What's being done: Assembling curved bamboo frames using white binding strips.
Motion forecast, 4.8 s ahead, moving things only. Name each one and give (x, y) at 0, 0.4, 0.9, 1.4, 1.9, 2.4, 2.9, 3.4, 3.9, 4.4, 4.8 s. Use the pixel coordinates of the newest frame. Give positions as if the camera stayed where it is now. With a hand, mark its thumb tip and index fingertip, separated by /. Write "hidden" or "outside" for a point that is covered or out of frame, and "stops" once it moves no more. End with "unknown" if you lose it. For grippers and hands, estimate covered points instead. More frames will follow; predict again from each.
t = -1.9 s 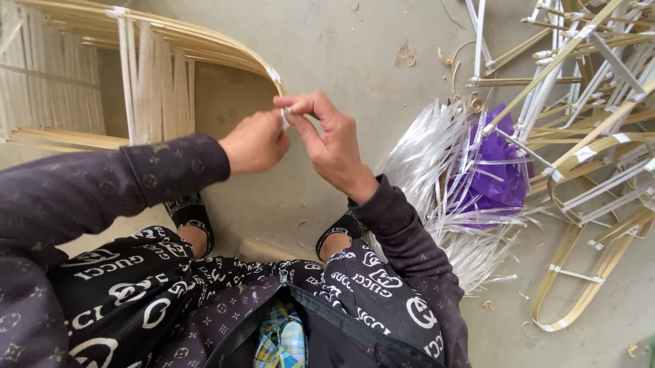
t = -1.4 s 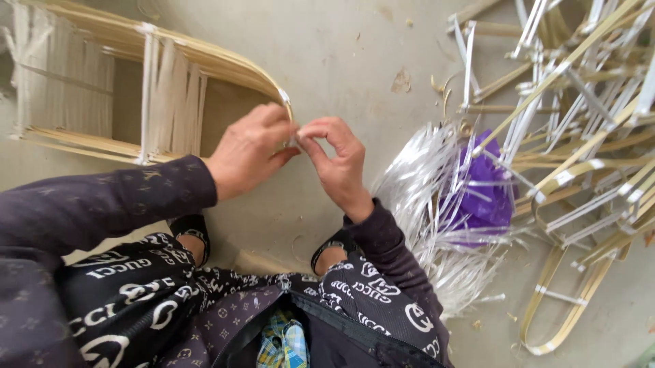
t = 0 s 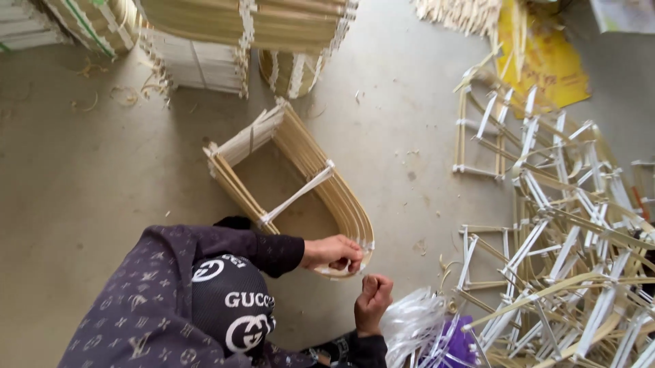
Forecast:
stack of curved bamboo frames: (290, 189) (290, 189) (290, 189) (290, 189) (290, 189) (290, 189) (315, 174) (355, 220) (360, 243) stops
white binding strip: (363, 270) (362, 271) (367, 265) (361, 269) (358, 264) (380, 256) (355, 252) (424, 191) (416, 191) (423, 172) (428, 166)
left hand: (361, 254)/(355, 262) (361, 256)/(353, 265) (362, 259)/(356, 267) (354, 257)/(346, 266) (353, 242)/(348, 251) (376, 246)/(386, 232) (363, 220)/(365, 223) (403, 164)/(404, 161) (393, 179)/(400, 172) (385, 174)/(391, 172) (390, 171)/(394, 169)
right hand: (373, 275)/(372, 277) (373, 276)/(373, 279) (376, 280)/(374, 282) (368, 278)/(369, 281) (375, 280)/(373, 281) (397, 271)/(405, 264) (333, 268)/(325, 261) (404, 211)/(431, 195) (406, 197)/(421, 181) (412, 189)/(415, 186) (413, 183)/(415, 181)

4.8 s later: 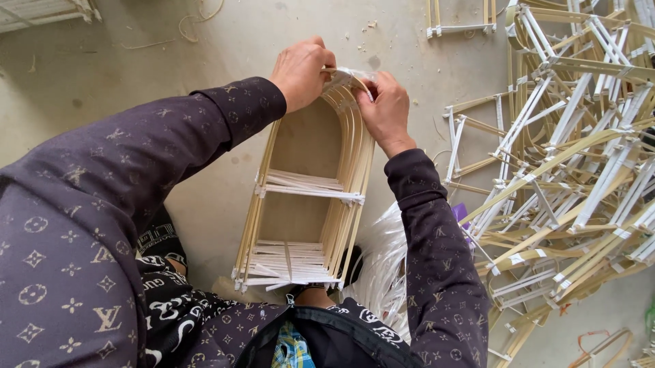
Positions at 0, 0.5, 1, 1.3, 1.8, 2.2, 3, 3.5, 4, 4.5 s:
stack of curved bamboo frames: (306, 186) (306, 191) (306, 192) (306, 189) (274, 130) (252, 130) (256, 135) stops
white binding strip: (350, 78) (314, 118) (314, 118) (314, 118) (314, 118) (314, 118) (369, 119) (373, 144) (433, 214) (386, 222)
left hand: (324, 76)/(329, 71) (326, 87)/(312, 35) (271, 167)/(277, 120) (267, 162)/(276, 120) (292, 77)/(316, 70) (267, 73)/(303, 55) (267, 147)/(265, 146) (294, 127)/(294, 128) (342, 172)/(336, 169) (326, 217)/(316, 209)
right hand: (357, 87)/(360, 83) (378, 94)/(373, 85) (351, 179)/(343, 181) (347, 184)/(341, 189) (298, 176)/(287, 170) (344, 179)/(338, 187) (358, 106)/(362, 107) (377, 112)/(371, 116) (370, 179)/(366, 178) (359, 220)/(359, 214)

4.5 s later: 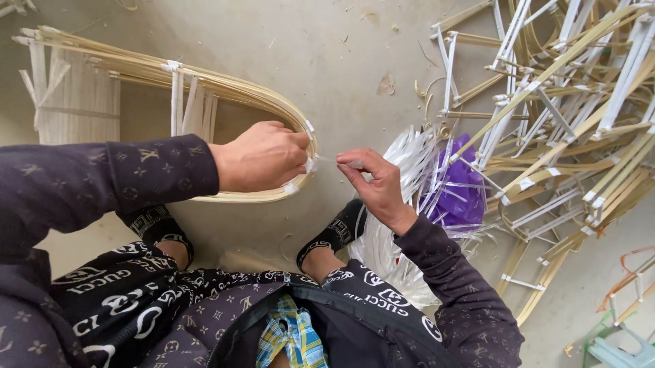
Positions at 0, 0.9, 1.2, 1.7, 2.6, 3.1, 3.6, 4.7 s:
white binding strip: (320, 158) (323, 152) (313, 150) (310, 152) (326, 161) (333, 157) (345, 154) (357, 162)
left hand: (302, 170)/(290, 165) (329, 167)/(310, 153) (266, 198)/(270, 182) (279, 202)/(267, 189) (302, 184)/(296, 170) (301, 179)/(317, 157) (311, 163)/(323, 156) (310, 181)/(331, 169)
right hand: (343, 166)/(340, 159) (325, 160)/(323, 153) (321, 157)/(321, 148) (316, 158)/(317, 153) (319, 165)/(319, 160) (323, 163)/(322, 157) (330, 165)/(334, 160) (319, 173)/(323, 163)

